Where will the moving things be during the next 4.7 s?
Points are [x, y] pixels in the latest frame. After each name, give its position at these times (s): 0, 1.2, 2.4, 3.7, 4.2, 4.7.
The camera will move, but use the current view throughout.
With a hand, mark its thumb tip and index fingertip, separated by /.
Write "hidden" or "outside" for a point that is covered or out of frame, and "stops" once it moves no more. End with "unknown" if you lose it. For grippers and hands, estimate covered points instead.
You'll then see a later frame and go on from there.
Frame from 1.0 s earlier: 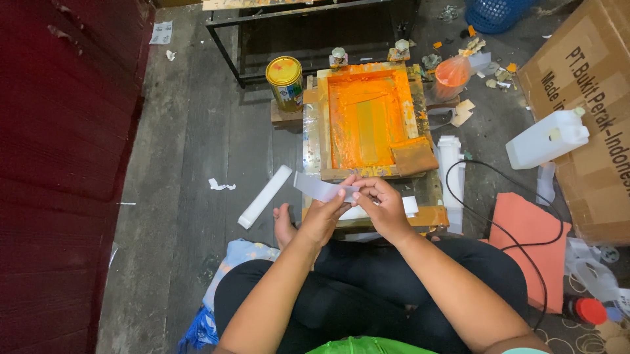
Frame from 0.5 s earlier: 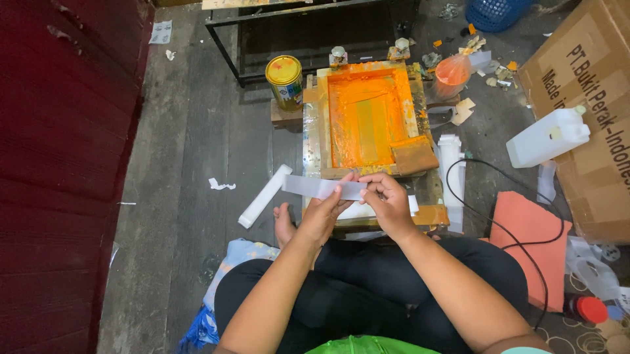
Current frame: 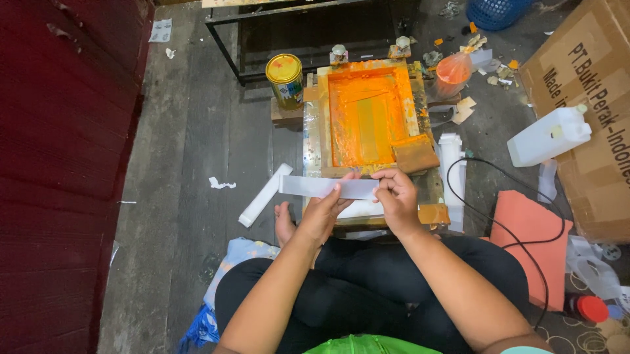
translucent white strip: [330, 187] [351, 178] [360, 166] [371, 179] [363, 195] [363, 215]
left hand: [341, 183]/[350, 171] [323, 175]/[334, 164] [310, 172]/[312, 163] [372, 229]/[376, 211] [362, 228]/[367, 208] [359, 248]/[367, 228]
right hand: [376, 188]/[373, 176] [405, 176]/[405, 163] [408, 164]/[410, 146] [372, 148]/[377, 129] [395, 186]/[389, 142] [396, 170]/[394, 139]

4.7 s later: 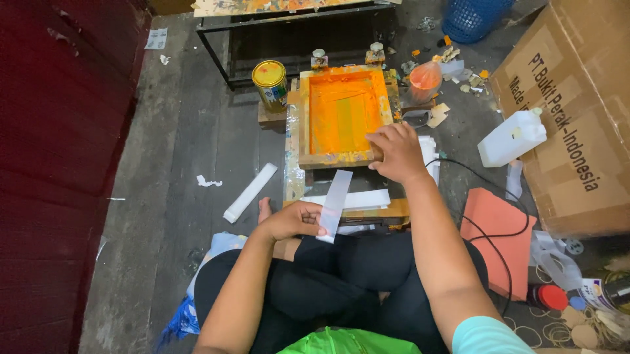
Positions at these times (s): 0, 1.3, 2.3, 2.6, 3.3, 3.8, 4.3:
translucent white strip: [335, 205] [345, 149] hidden hidden hidden hidden hidden
wooden screen printing frame with orange ink: [346, 115] [343, 87] [345, 119] stops
wooden squeegee: [380, 143] [380, 143] hidden hidden hidden [350, 115] [346, 129]
left hand: [330, 235]/[338, 218] [357, 197]/[350, 176] [324, 175]/[311, 152] [325, 171]/[308, 149] [320, 191]/[306, 177] [321, 149]/[309, 136] [319, 149]/[309, 136]
right hand: [370, 167]/[367, 138] [373, 120]/[375, 98] [368, 178]/[361, 138] [365, 180]/[362, 137] [373, 164]/[364, 157] [356, 125]/[345, 112] [347, 139]/[340, 128]

